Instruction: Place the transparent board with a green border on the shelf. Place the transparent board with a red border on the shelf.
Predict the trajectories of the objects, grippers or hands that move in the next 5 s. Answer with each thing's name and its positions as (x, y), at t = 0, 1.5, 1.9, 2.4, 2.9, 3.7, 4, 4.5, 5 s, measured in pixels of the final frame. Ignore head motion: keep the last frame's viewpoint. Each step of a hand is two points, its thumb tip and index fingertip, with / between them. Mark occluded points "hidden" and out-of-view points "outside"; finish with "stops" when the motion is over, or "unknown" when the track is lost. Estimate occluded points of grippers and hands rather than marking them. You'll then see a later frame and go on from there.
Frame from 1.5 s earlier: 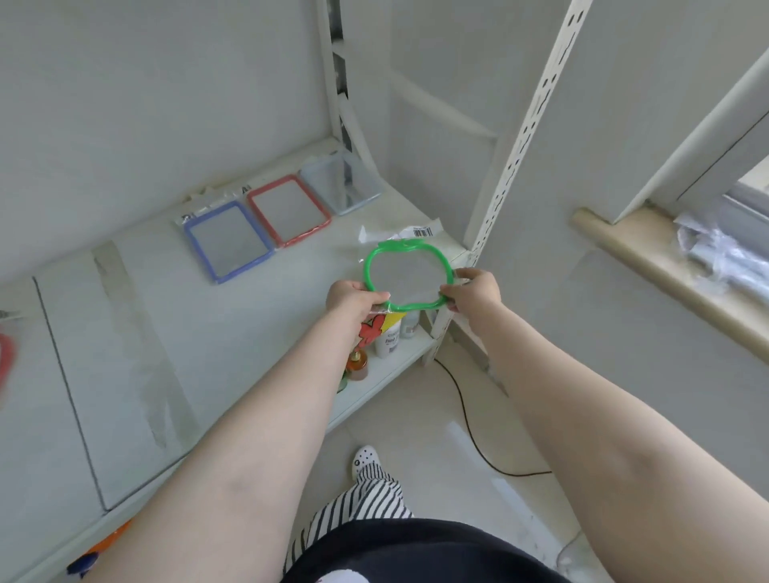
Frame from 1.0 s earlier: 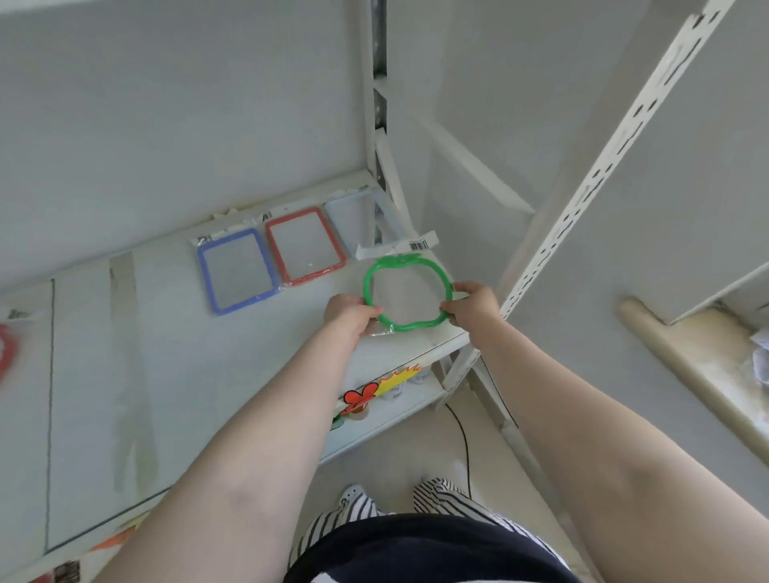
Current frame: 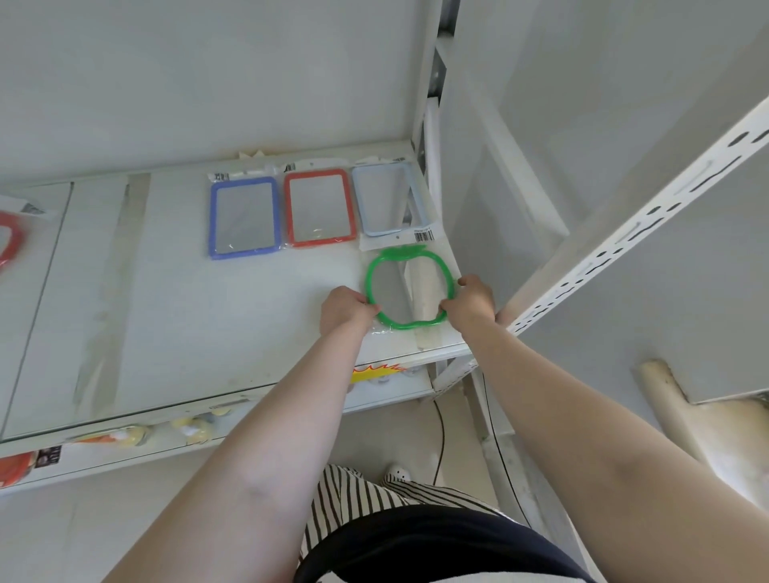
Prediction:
green-rimmed apple-shaped board: (410, 287) (420, 275) stops
red-rimmed apple-shaped board: (7, 239) (7, 239) (7, 239) (7, 239) (7, 239) (7, 239) (7, 239) (7, 239) (11, 268)
left hand: (379, 304)/(370, 307) (302, 314)/(291, 278) (130, 409)/(132, 369) outside outside outside outside outside outside
right hand: (447, 302)/(461, 281) (349, 303)/(356, 269) (216, 369)/(218, 344) outside outside outside outside outside outside

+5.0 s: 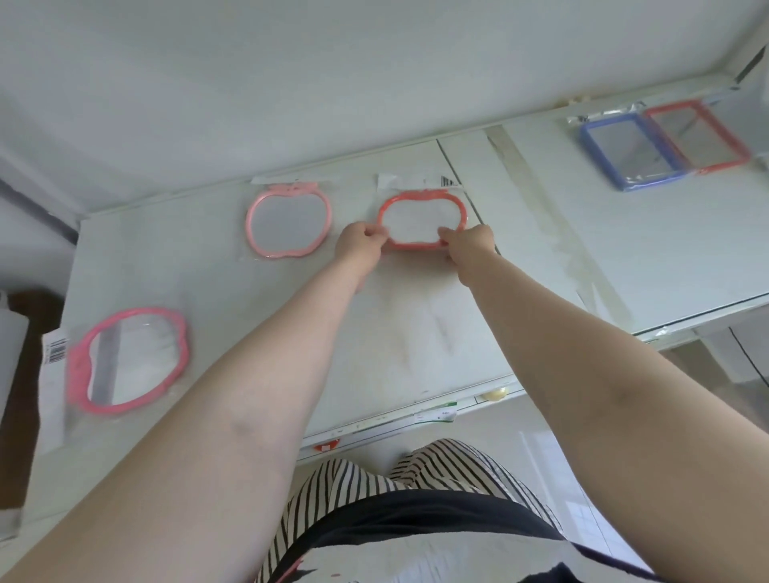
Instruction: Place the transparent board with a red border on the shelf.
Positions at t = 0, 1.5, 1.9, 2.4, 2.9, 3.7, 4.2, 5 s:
red-rimmed apple-shaped board: (422, 220) outside outside outside outside outside (750, 223) (736, 223)
left hand: (385, 232)/(387, 234) outside outside outside outside outside outside outside
right hand: (440, 231)/(448, 243) outside outside outside outside outside outside outside

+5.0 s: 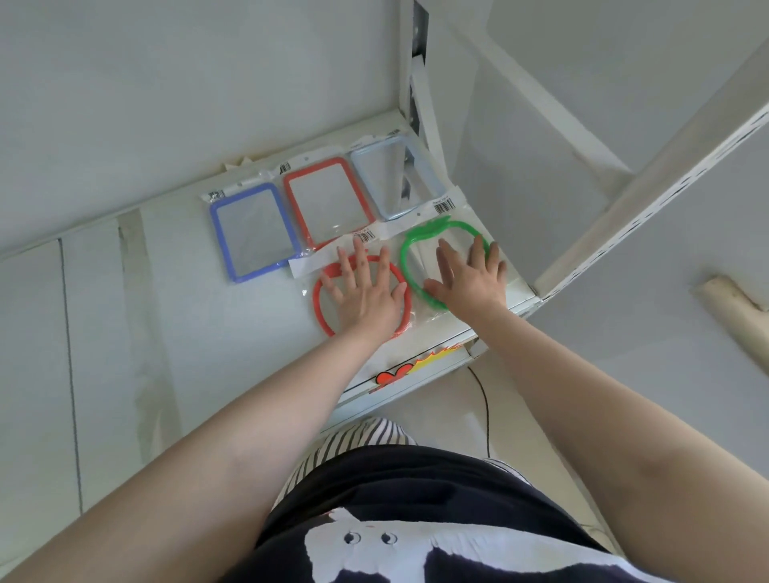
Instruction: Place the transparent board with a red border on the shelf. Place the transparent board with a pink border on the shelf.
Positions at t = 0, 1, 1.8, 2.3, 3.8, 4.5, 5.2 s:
left hand: (398, 278)/(378, 243) (400, 278)/(381, 244) (284, 406)/(279, 367) outside outside outside outside
right hand: (426, 279)/(444, 243) (429, 279)/(448, 240) (339, 367)/(330, 335) (126, 575)/(119, 535) outside outside outside

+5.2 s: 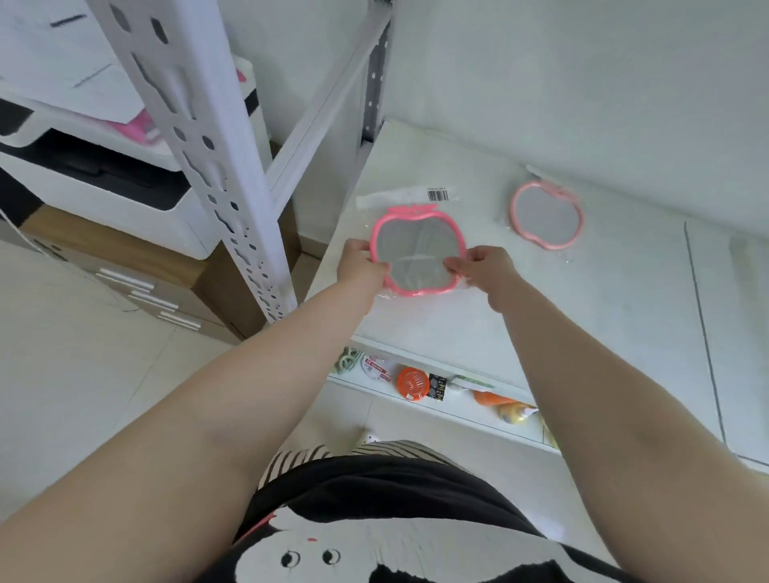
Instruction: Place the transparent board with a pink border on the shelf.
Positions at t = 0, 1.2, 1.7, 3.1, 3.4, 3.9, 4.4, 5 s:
hot-pink-rimmed apple-shaped board: (417, 251) outside outside outside outside outside outside outside
left hand: (386, 271)/(375, 251) outside outside outside outside outside outside outside
right hand: (446, 265)/(460, 269) outside outside outside outside outside outside outside

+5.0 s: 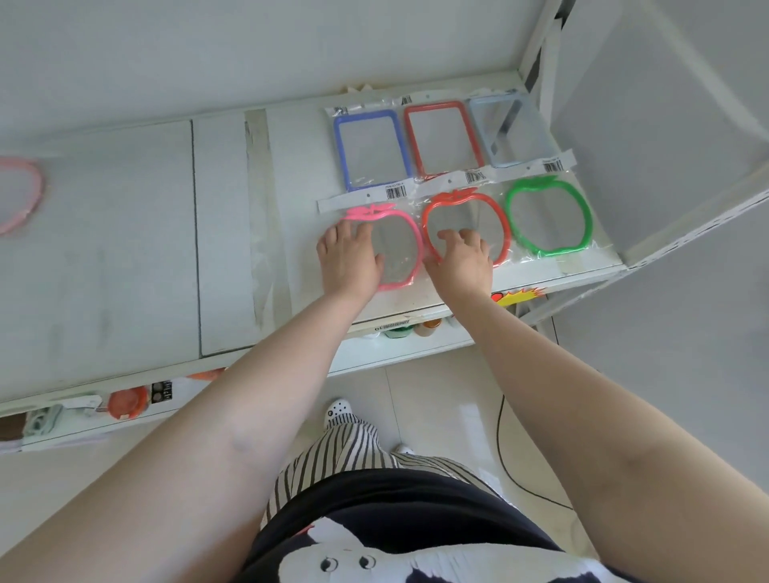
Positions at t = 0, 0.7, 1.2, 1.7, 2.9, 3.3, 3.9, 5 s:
pale-pink-rimmed apple-shaped board: (14, 195) (14, 195) (14, 195) (14, 195) (14, 195) (14, 195) (19, 218) outside
left hand: (374, 250)/(363, 228) (149, 376)/(136, 353) outside outside outside outside outside outside
right hand: (429, 253)/(443, 234) (221, 340)/(222, 308) outside outside outside outside outside/(5, 234) outside

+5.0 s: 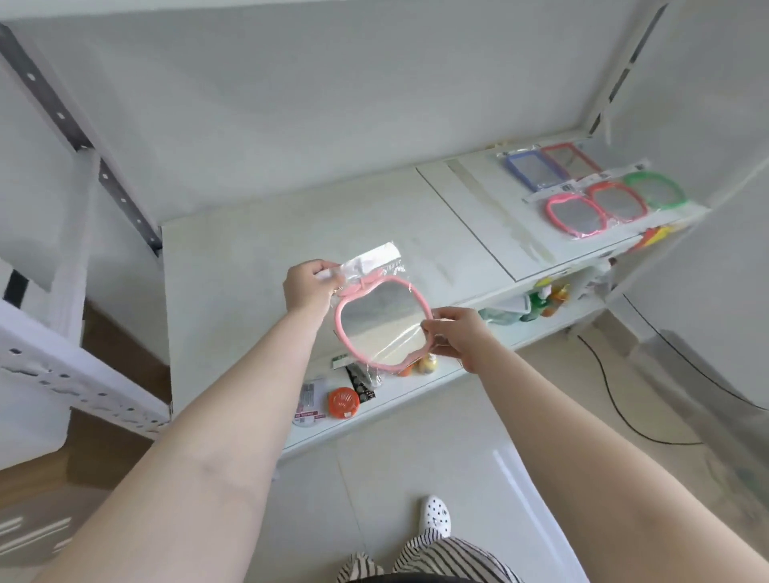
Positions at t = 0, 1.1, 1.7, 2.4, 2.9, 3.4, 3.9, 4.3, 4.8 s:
pale-pink-rimmed apple-shaped board: (383, 322) (531, 271) (531, 230) stops
left hand: (341, 278)/(342, 271) (515, 244)/(502, 240) (510, 209)/(507, 204) (510, 214)/(499, 212) (527, 208)/(507, 190) (554, 212)/(523, 199) (558, 220)/(527, 211) (561, 216)/(530, 206) (629, 188)/(607, 171)
right hand: (423, 329)/(424, 324) (579, 278)/(576, 278) (567, 241)/(574, 236) (568, 239)/(567, 239) (571, 235)/(574, 244) (597, 203)/(607, 193) (585, 224)/(588, 197) (588, 216)/(592, 192) (646, 183)/(647, 171)

